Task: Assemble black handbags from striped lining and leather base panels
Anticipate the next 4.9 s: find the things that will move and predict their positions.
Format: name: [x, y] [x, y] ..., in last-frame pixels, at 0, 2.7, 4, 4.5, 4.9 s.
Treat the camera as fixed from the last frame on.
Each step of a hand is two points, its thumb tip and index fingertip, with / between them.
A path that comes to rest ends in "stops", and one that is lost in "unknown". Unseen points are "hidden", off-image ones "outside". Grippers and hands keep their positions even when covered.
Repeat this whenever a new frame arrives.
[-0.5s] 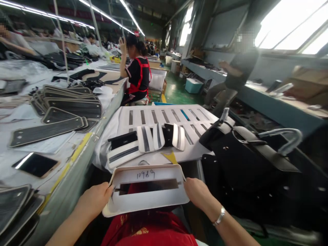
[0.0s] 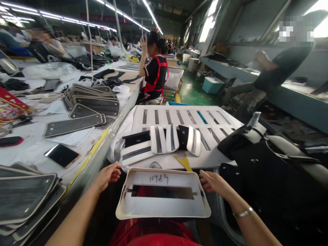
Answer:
black handbag body with cream rim: [162, 195] [160, 226] stops
white striped lining with black pocket: [172, 138] [177, 135] [175, 171] [168, 182] [161, 184]
left hand: [121, 162]/[123, 167] [134, 147]/[142, 134] [137, 180]/[134, 183] [130, 184]/[125, 169] [109, 187]/[104, 172]

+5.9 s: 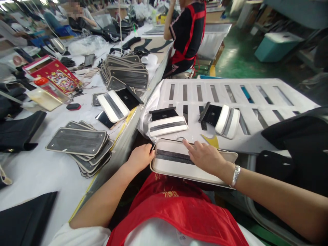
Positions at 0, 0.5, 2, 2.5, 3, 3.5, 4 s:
black handbag body with cream rim: [191, 175] [191, 171] [199, 165] [201, 165] [202, 164] [204, 162] [200, 161]
white striped lining with black pocket: [191, 160] [191, 159] [196, 159] [197, 160] stops
left hand: [153, 151]/[152, 148] [153, 149]/[151, 152] [155, 156]/[152, 162] [158, 150]/[152, 156] [157, 151]/[152, 157] [160, 153]/[153, 156] [157, 147]/[154, 155]
right hand: [191, 152]/[184, 139] [183, 153]/[181, 138] [168, 170]/[163, 154] stops

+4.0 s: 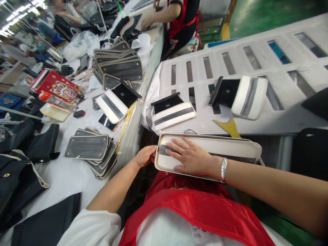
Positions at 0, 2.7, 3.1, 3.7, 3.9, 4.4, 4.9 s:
black handbag body with cream rim: [207, 163] hidden hidden [195, 163] [195, 163] [192, 163] [192, 163]
white striped lining with black pocket: [208, 155] [202, 156] [198, 155] [195, 155] [194, 156] [192, 155] [191, 155]
left hand: [158, 146]/[157, 154] [239, 180]/[242, 154] [235, 179]/[240, 152] stops

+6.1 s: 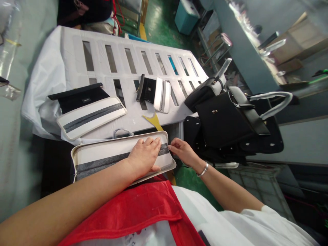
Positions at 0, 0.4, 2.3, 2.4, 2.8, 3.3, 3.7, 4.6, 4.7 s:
black handbag body with cream rim: [125, 167] [136, 169] [131, 168] [130, 178] [129, 186] [132, 180] stops
white striped lining with black pocket: [124, 159] [130, 159] [127, 159] [129, 161] [129, 165] [130, 161] stops
right hand: [166, 147]/[171, 148] [161, 150]/[170, 151] [168, 150]/[176, 153] [166, 150]/[174, 153] [163, 138]/[163, 134] [155, 134]/[152, 133] [157, 135]/[152, 134] [158, 142]/[156, 143] [156, 141]/[156, 143]

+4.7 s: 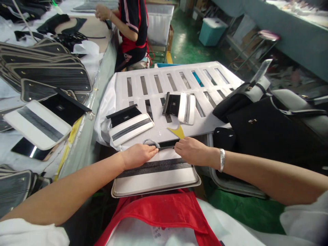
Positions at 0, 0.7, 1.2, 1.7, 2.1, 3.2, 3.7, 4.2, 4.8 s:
black handbag body with cream rim: [156, 186] [155, 183] [152, 182] [153, 186] [152, 187] hidden [164, 150] [158, 186] [155, 189]
white striped lining with black pocket: [155, 167] [154, 167] [151, 164] [152, 166] [152, 166] hidden [164, 155] [158, 173] [154, 173]
left hand: [150, 155]/[158, 151] [150, 155]/[157, 153] [139, 155]/[145, 153] [127, 154]/[135, 152] [127, 154]/[133, 152] unknown
right hand: [179, 151]/[180, 153] [160, 151]/[163, 147] [149, 152]/[154, 148] [144, 152]/[149, 148] [139, 152]/[144, 148] [168, 149]/[166, 148] [178, 151]/[177, 147] [173, 195]/[170, 192] [171, 194]/[173, 191]

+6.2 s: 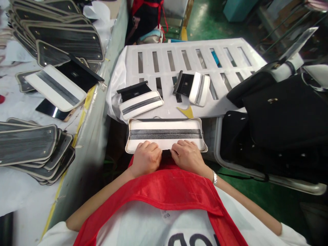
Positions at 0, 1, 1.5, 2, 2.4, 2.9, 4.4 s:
left hand: [161, 151]/[158, 155] [169, 158]/[171, 153] [177, 155]/[178, 152] [184, 159]/[186, 151] [189, 155]/[192, 148] [136, 159]/[138, 152] [135, 148]/[135, 150]
right hand: [172, 149]/[175, 153] [187, 152]/[187, 153] [191, 149]/[194, 148] [201, 150]/[199, 152] [199, 149]/[199, 143] [154, 157]/[152, 153] [158, 157]/[149, 150]

